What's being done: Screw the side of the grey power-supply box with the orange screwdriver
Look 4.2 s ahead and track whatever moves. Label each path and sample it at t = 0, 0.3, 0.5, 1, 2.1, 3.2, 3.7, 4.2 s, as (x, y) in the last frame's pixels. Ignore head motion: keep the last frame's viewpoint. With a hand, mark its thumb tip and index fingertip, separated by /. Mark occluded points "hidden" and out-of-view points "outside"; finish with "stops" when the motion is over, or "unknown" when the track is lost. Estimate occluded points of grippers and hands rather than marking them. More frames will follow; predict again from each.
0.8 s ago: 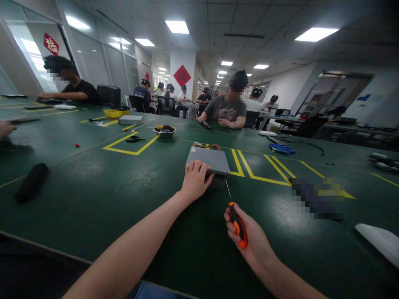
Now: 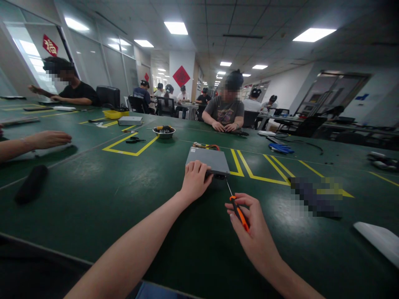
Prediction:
orange and black screwdriver: (237, 208) (236, 211) (234, 210) (233, 210) (230, 211) stops
right hand: (233, 213)/(236, 202) (224, 227)/(226, 222) (229, 234)/(222, 215) (236, 235)/(227, 221) (230, 237)/(230, 225) (228, 238)/(227, 222) (230, 237)/(227, 222) (229, 237)/(224, 220)

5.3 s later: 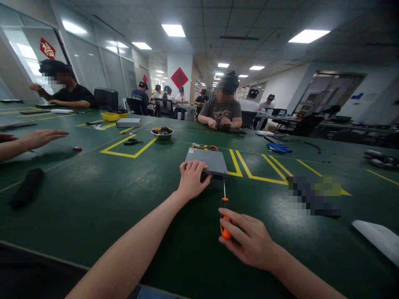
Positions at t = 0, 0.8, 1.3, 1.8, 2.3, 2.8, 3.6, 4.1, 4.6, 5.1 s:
orange and black screwdriver: (225, 211) (226, 211) (222, 212) (220, 209) (218, 210) (216, 210) (217, 207) (216, 208) (215, 209) (226, 213)
right hand: (225, 237)/(221, 223) (225, 236)/(221, 222) (226, 242)/(218, 227) (224, 238)/(216, 223) (224, 239)/(214, 223) (216, 239)/(213, 226) (221, 234)/(212, 219) (215, 237)/(209, 220) (215, 238)/(210, 218) (224, 239)/(220, 221)

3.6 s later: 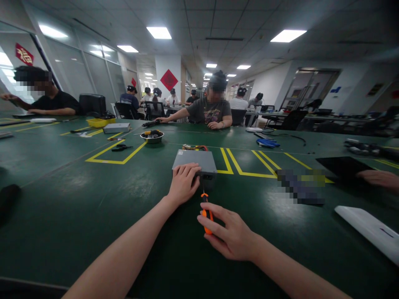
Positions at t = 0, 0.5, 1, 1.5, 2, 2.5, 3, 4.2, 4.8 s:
orange and black screwdriver: (206, 207) (205, 209) (204, 209) (215, 212) (222, 208) (218, 210) (216, 211) (210, 209) (220, 211)
right hand: (210, 235)/(201, 220) (205, 239)/(199, 221) (205, 239)/(199, 219) (213, 239)/(208, 221) (220, 230)/(215, 217) (216, 238)/(216, 220) (214, 240)/(213, 225) (209, 237)/(205, 219) (221, 236)/(214, 220)

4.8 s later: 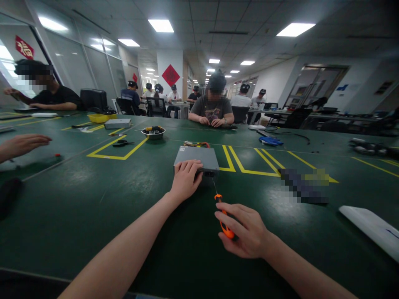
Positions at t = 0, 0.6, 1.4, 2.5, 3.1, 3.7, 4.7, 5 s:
right hand: (222, 233)/(216, 217) (223, 234)/(214, 212) (223, 234)/(224, 223) (221, 236)/(220, 220) (225, 231)/(221, 218) (219, 231)/(214, 221) (217, 238)/(215, 224) (215, 237)/(213, 223)

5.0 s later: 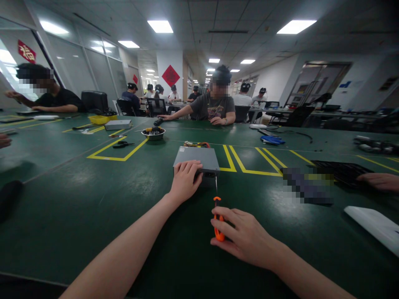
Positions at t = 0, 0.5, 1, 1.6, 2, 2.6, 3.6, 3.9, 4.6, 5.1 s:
orange and black screwdriver: (218, 211) (220, 210) (219, 209) (220, 210) (222, 210) (219, 209) (214, 209) (213, 208) (206, 209) (206, 209)
right hand: (216, 240)/(213, 225) (218, 240)/(216, 224) (217, 238)/(217, 225) (216, 240)/(217, 225) (217, 239)/(220, 225) (218, 236)/(217, 224) (216, 237)/(213, 224) (215, 235)/(213, 223) (204, 242)/(204, 226) (205, 239)/(205, 226)

